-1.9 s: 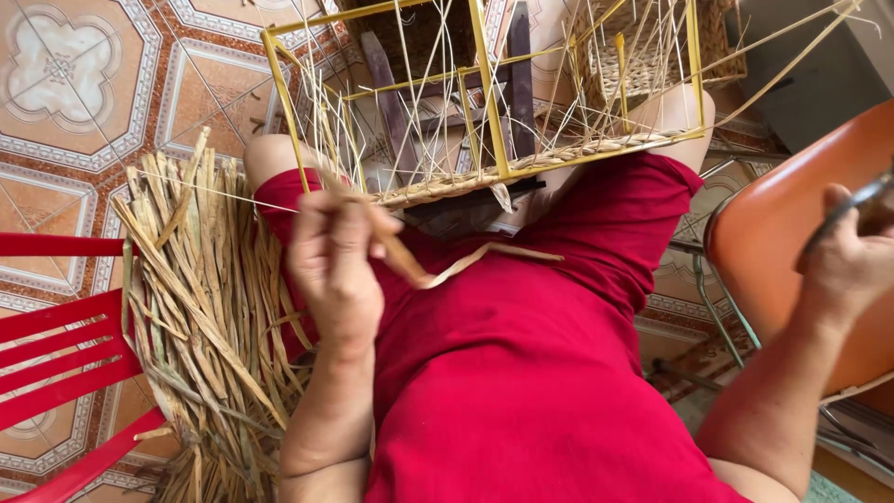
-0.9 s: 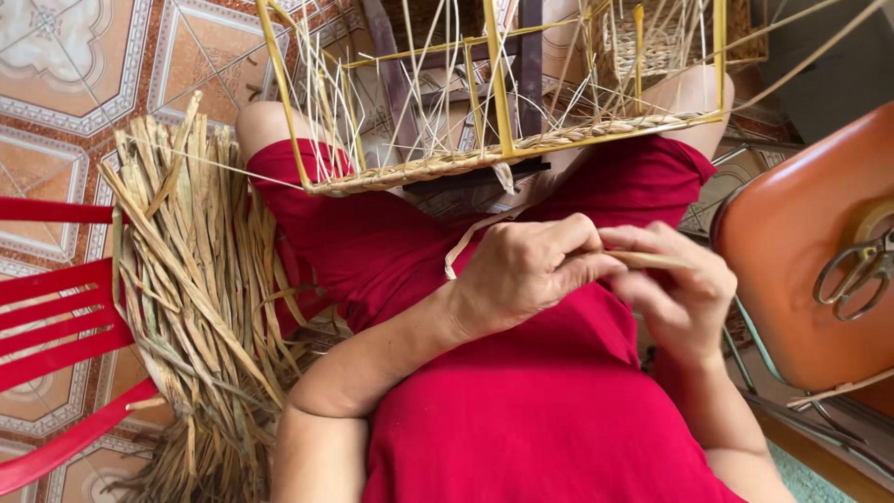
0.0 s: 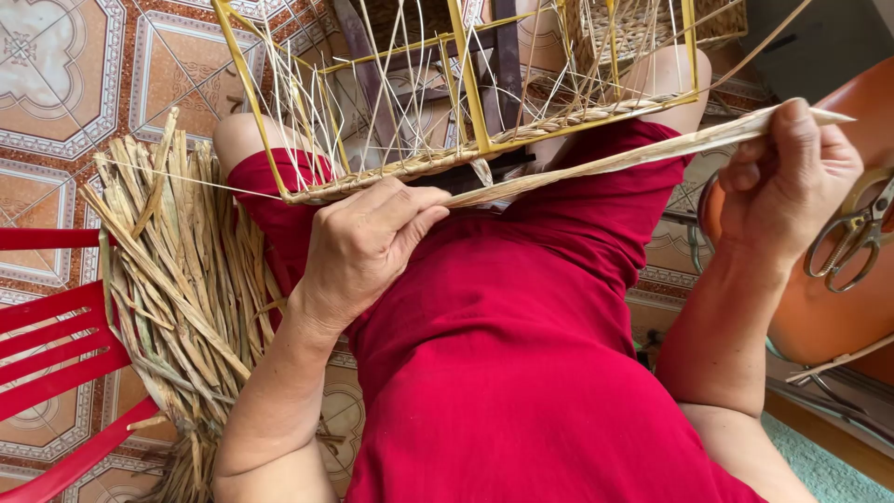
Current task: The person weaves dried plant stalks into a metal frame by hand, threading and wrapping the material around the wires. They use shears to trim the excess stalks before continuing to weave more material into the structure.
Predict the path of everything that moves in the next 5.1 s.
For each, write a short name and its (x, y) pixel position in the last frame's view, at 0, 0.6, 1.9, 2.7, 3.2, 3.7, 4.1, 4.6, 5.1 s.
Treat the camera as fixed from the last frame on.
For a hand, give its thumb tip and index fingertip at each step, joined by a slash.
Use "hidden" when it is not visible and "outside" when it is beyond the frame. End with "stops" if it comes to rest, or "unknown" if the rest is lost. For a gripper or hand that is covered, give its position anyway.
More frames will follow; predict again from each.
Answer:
long dried plant stalk: (601, 166) (558, 144) (293, 143) (234, 143) (281, 186) (658, 244) (638, 269) (618, 293) (634, 335)
left hand: (449, 215)/(443, 193) (477, 223)/(475, 183) (202, 91)/(213, 121) (89, 102)/(132, 136) (101, 186)/(133, 193) (459, 244)/(455, 225) (484, 156)/(486, 136) (474, 153)/(475, 144) (469, 165)/(476, 152)
right hand: (802, 109)/(774, 141) (659, 61)/(642, 83) (413, 205)/(409, 217) (466, 225)/(457, 222) (558, 189)/(548, 184) unknown

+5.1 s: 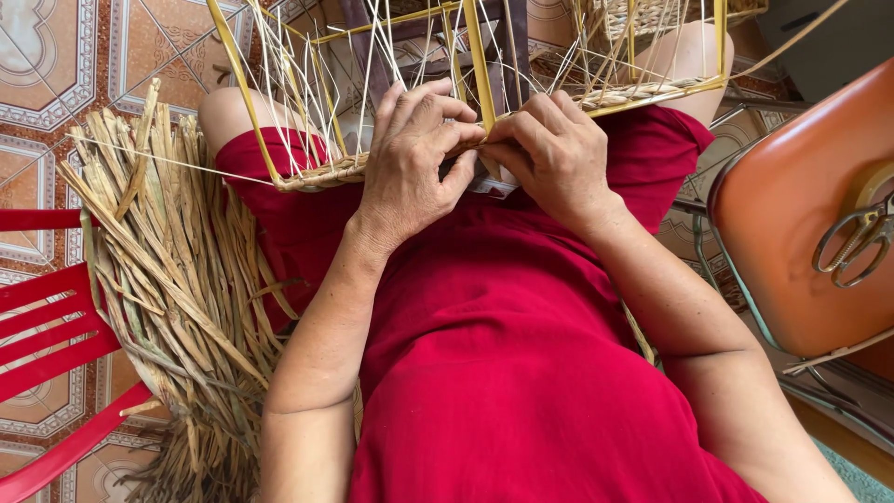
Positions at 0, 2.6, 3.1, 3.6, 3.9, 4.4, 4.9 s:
long dried plant stalk: (636, 333) (506, 44) (514, 43) (506, 40) (494, 47) (479, 54) (467, 52)
left hand: (468, 152)/(476, 138) (493, 139)/(485, 130) (498, 140)/(489, 130) (489, 139)/(469, 133) stops

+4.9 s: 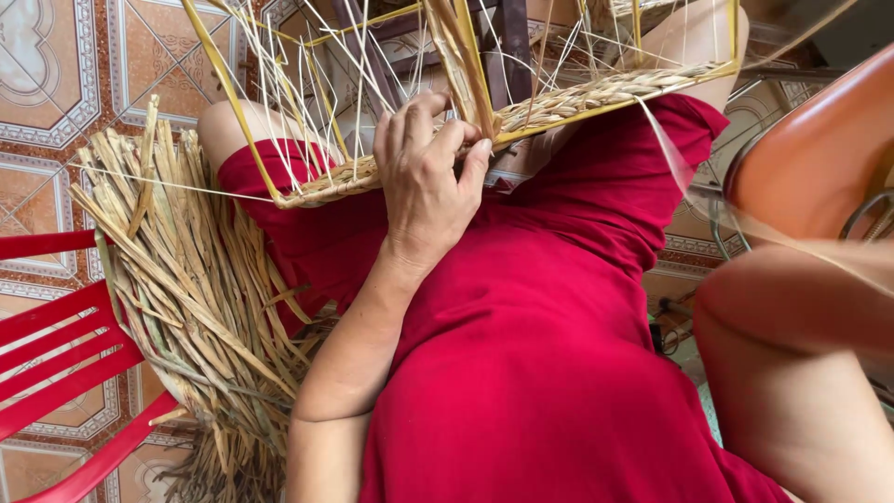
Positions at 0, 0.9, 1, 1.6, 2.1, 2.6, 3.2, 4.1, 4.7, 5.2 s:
long dried plant stalk: (461, 56) (448, 62) (437, 60) (494, 172) (507, 169) (509, 174) (500, 171) (502, 186) (578, 228) (633, 248)
yellow metal basket frame: (469, 67) (470, 63) (466, 61) (466, 66) (467, 61) (463, 55) (462, 51) (461, 54) stops
right hand: (573, 76)/(549, 37) (507, 175)/(517, 167) (523, 190)/(533, 178) (579, 250)/(560, 232) (542, 220)/(531, 209) (563, 187)/(547, 159) (506, 95)/(495, 6) (578, 51)/(553, 61) (626, 267)/(627, 276) (635, 234)/(624, 194)

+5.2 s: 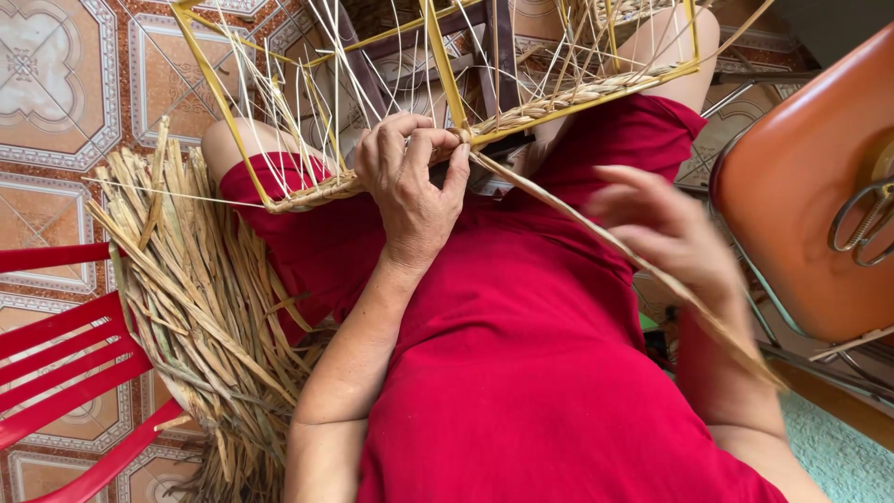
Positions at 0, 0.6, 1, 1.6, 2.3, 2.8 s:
long dried plant stalk: (615, 245) (624, 264) (621, 284) (620, 274) (635, 263) (651, 210)
left hand: (466, 146)/(449, 149) (463, 148)/(449, 151) (462, 148)/(450, 140) (463, 150)/(455, 141) (466, 154)/(468, 137) (441, 164)/(451, 145)
right hand: (620, 232)/(608, 193) (501, 141)/(477, 116) (477, 139)/(480, 129) (511, 209)/(504, 189) (568, 220)/(560, 210) (644, 227)/(630, 215)

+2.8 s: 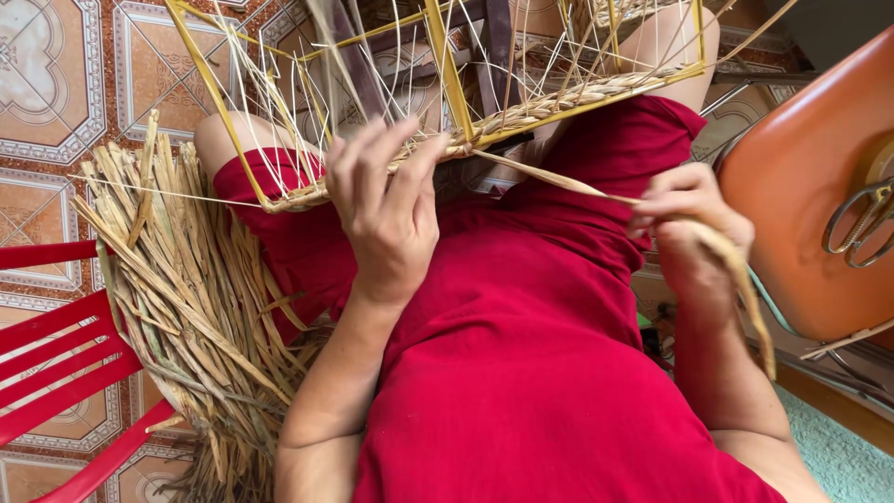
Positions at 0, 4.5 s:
long dried plant stalk: (657, 210) (484, 48)
left hand: (445, 162)/(455, 143) (487, 137)/(481, 125)
right hand: (650, 227)/(636, 214) (750, 172)/(732, 138)

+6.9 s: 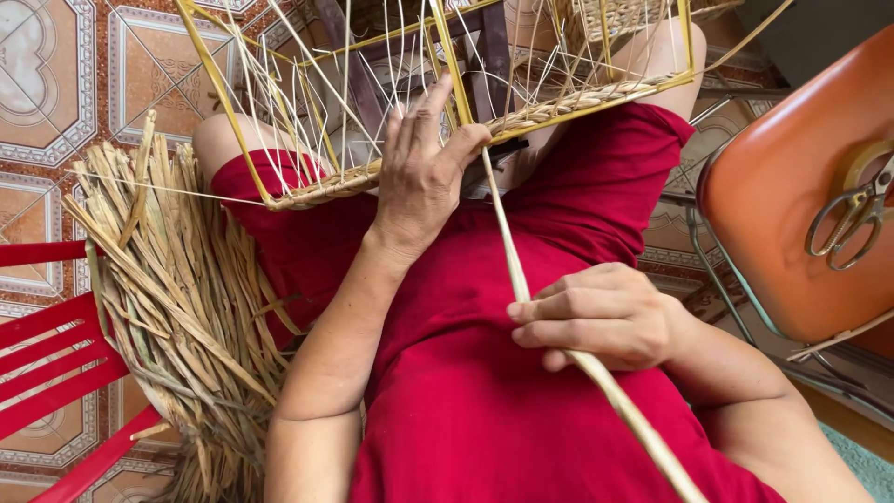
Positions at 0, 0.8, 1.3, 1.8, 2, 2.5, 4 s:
long dried plant stalk: (573, 349) outside (488, 44) (441, 51) (447, 49) (478, 57) (681, 197)
yellow metal basket frame: (453, 64) (439, 37) (450, 60) (440, 65) stops
left hand: (483, 147)/(483, 134) (486, 137)/(472, 123) (486, 139)/(473, 128) (480, 134)/(471, 120) (484, 129)/(459, 82) (482, 132)/(469, 129) (480, 140)/(470, 129)

